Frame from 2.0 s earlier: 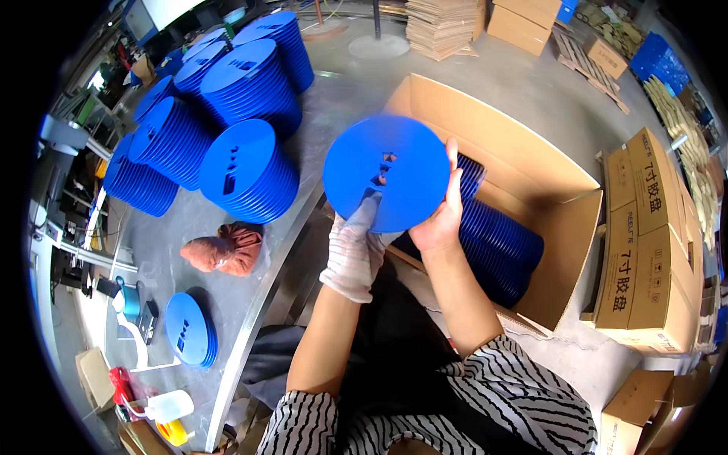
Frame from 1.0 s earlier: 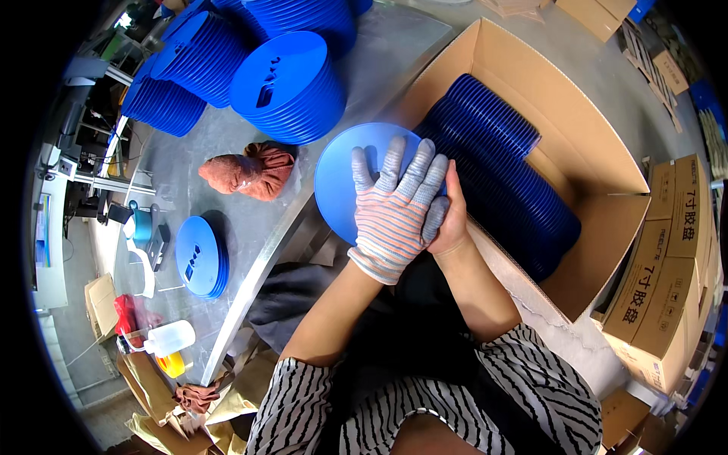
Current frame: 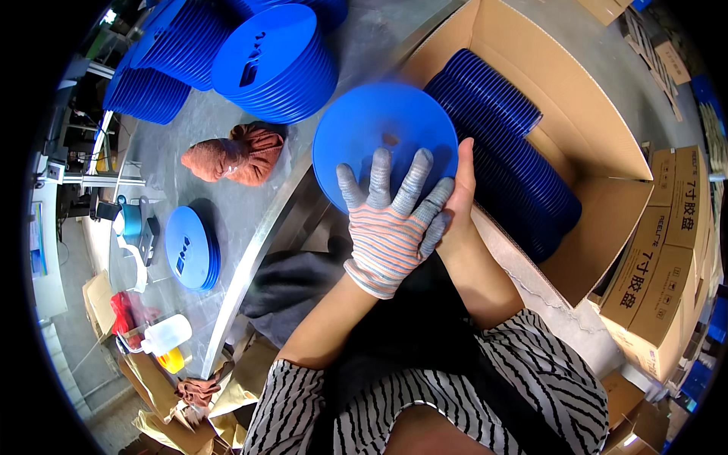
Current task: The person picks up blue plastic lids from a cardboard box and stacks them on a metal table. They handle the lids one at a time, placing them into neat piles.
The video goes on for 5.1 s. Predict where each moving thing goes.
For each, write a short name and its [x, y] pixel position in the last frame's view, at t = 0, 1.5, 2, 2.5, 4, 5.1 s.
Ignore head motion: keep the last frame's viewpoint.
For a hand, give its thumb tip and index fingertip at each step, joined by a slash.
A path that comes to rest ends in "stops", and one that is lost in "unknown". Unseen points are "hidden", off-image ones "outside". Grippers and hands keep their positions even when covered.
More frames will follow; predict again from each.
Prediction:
blue plastic lid: [386, 149] [593, 157] [591, 216] [578, 223] [564, 198] [567, 210]
left hand: [439, 219]/[444, 186] [384, 184]/[388, 156] [492, 158]/[500, 142] [482, 164]/[488, 146] [481, 166]/[488, 148] [476, 166]/[484, 150]
right hand: [478, 140]/[404, 131] [638, 182]/[619, 150] [610, 215]/[608, 212] [597, 219]/[595, 215] [549, 199]/[560, 197] [569, 203]/[584, 198]

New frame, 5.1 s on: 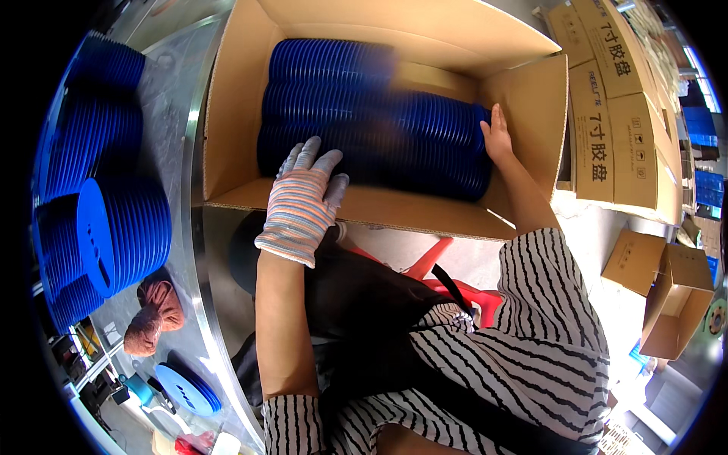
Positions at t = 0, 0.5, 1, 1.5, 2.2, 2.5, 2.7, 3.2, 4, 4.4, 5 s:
stack of blue plastic lids: hidden hidden [483, 129] [483, 130] [494, 119] [500, 91] [390, 106] [238, 430] [244, 453] [283, 421] [285, 421]
left hand: [333, 177]/[333, 153] [340, 182]/[333, 157] [341, 184]/[336, 158] [342, 184]/[335, 158] [351, 180]/[343, 154] [337, 184]/[331, 155] [259, 233]/[245, 172] [231, 442]/[214, 382] outside/[245, 429] [282, 434]/[267, 400] [286, 414]/[267, 395]
right hand: [480, 120]/[494, 104] [479, 136]/[487, 122] [475, 137]/[481, 122] [472, 135]/[476, 127] [502, 113]/[510, 111] [540, 105]/[537, 101] [515, 119]/[495, 103] [265, 335]/[258, 332] [219, 375]/[209, 365] [306, 353]/[291, 335] [315, 372]/[320, 355]

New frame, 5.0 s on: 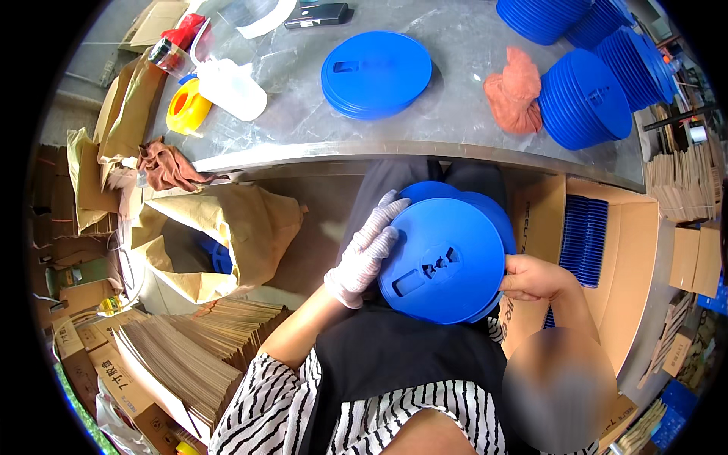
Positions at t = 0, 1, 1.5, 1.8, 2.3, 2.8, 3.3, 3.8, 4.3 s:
stack of blue plastic lids: [445, 255] [439, 248] [430, 248] [445, 215] [435, 102] [428, 94] [435, 90] stops
blue plastic lid: hidden hidden hidden hidden hidden [420, 85] [352, 121] [311, 129] [311, 129]
blue plastic lid: hidden hidden hidden hidden hidden hidden [435, 82] [431, 100] [427, 110]
left hand: [394, 235]/[405, 205] [395, 225]/[396, 194] [382, 242]/[386, 206] [383, 203]/[391, 163] [364, 83]/[394, 79] [353, 102]/[368, 81] [290, 159]/[309, 138] [280, 180]/[282, 167] [378, 155]/[373, 137]
right hand: [490, 285]/[479, 279] [507, 269]/[487, 222] [510, 260]/[483, 218] [511, 232]/[496, 198] [487, 78]/[467, 78] [474, 90]/[486, 71] [438, 120]/[457, 75] [437, 165]/[465, 111] [482, 132]/[482, 148]

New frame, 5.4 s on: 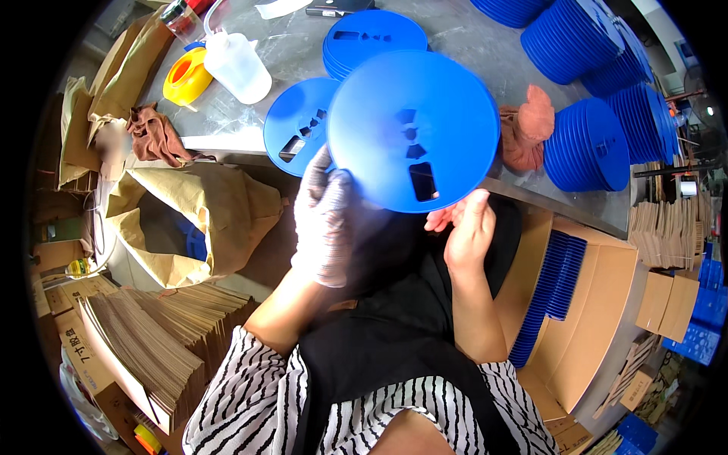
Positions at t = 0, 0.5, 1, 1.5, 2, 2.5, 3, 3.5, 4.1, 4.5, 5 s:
blue plastic lid: [413, 131] [296, 131] [298, 131] [298, 131] [298, 131] [298, 131] hidden hidden hidden hidden hidden
blue plastic lid: hidden [441, 113] [429, 149] [439, 135] [427, 134] [410, 136] [286, 140] [295, 130] stops
blue plastic lid: hidden hidden hidden hidden hidden hidden [436, 116] [431, 135] [403, 145] [399, 141] [383, 140]
left hand: [341, 169]/[337, 144] [245, 164]/[245, 150] [341, 173]/[350, 152] [398, 189]/[394, 143] [376, 180]/[377, 143] [357, 151]/[362, 141] [241, 172]/[250, 156] [277, 182]/[266, 161] [370, 190]/[376, 152] [371, 198]/[375, 153] [358, 201]/[356, 165]
right hand: [483, 187]/[447, 196] [450, 173]/[464, 146] [459, 203]/[470, 186] [488, 215]/[517, 185] [474, 190]/[503, 160] [457, 196]/[491, 162] [448, 170]/[473, 135] [452, 187]/[456, 162] [478, 200]/[491, 179] [454, 189]/[453, 170] [438, 193]/[439, 171]

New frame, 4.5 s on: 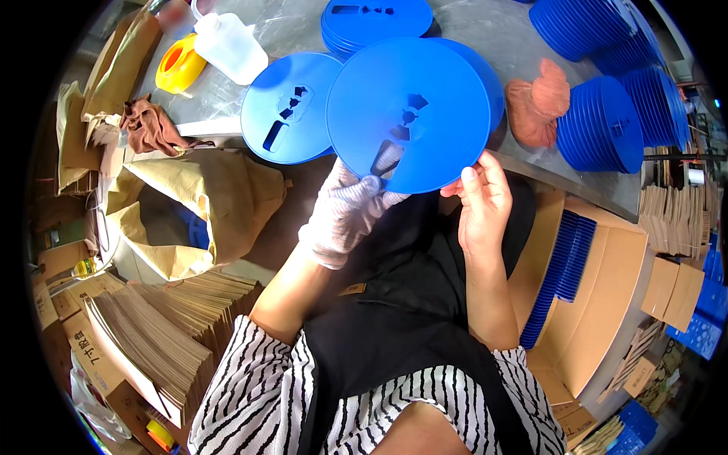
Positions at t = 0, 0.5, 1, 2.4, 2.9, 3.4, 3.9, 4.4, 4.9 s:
blue plastic lid: [408, 115] [391, 114] [375, 119] [287, 113] [221, 123] hidden hidden hidden hidden
blue plastic lid: [481, 82] [481, 82] [481, 82] [451, 85] [465, 84] [448, 88] [427, 110] [415, 117] [303, 99]
left hand: [380, 177]/[382, 128] [365, 180]/[363, 142] [345, 187]/[334, 143] [267, 170]/[256, 135] [214, 195]/[199, 167] [168, 224]/[136, 230] [386, 170]/[367, 123] [369, 164]/[362, 119] [255, 142]/[239, 114]
right hand: [467, 167]/[466, 146] [451, 171]/[452, 148] [448, 169]/[454, 140] [440, 162]/[449, 150] [447, 159]/[459, 150] [438, 158]/[451, 147] [398, 205]/[404, 185] [508, 157]/[508, 121] [452, 140]/[464, 113]

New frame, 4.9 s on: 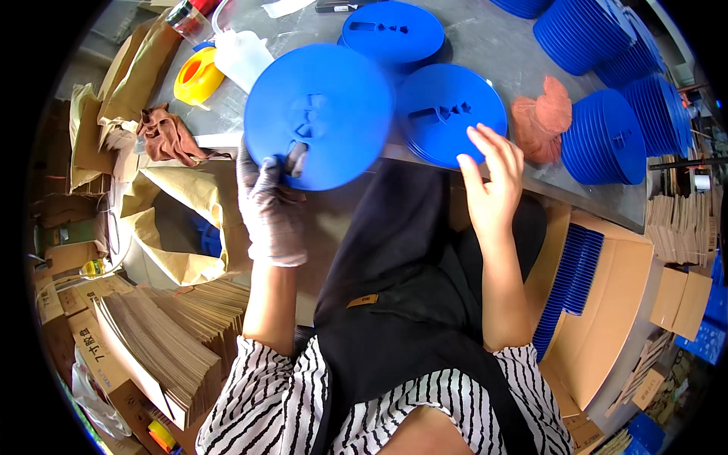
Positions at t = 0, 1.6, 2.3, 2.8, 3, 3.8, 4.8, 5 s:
blue plastic lid: [318, 117] [336, 113] [336, 113] hidden hidden hidden hidden hidden
blue plastic lid: [450, 113] [473, 121] [464, 118] [364, 118] [314, 128] [309, 122] hidden hidden
blue plastic lid: hidden hidden hidden [465, 111] [465, 111] [425, 175] [318, 132] [292, 138]
left hand: [272, 157]/[257, 130] [397, 199]/[403, 176] [406, 174]/[409, 138] [333, 182]/[326, 167] [290, 183]/[289, 169] [350, 201]/[360, 163] [262, 184]/[260, 149] [247, 191]/[239, 158]
right hand: [459, 157]/[471, 131] [509, 170]/[503, 177] [512, 167]/[507, 175] [444, 156]/[465, 127] [435, 172]/[450, 138] [410, 244]/[401, 235] [461, 170]/[473, 146] [424, 165]/[436, 128]

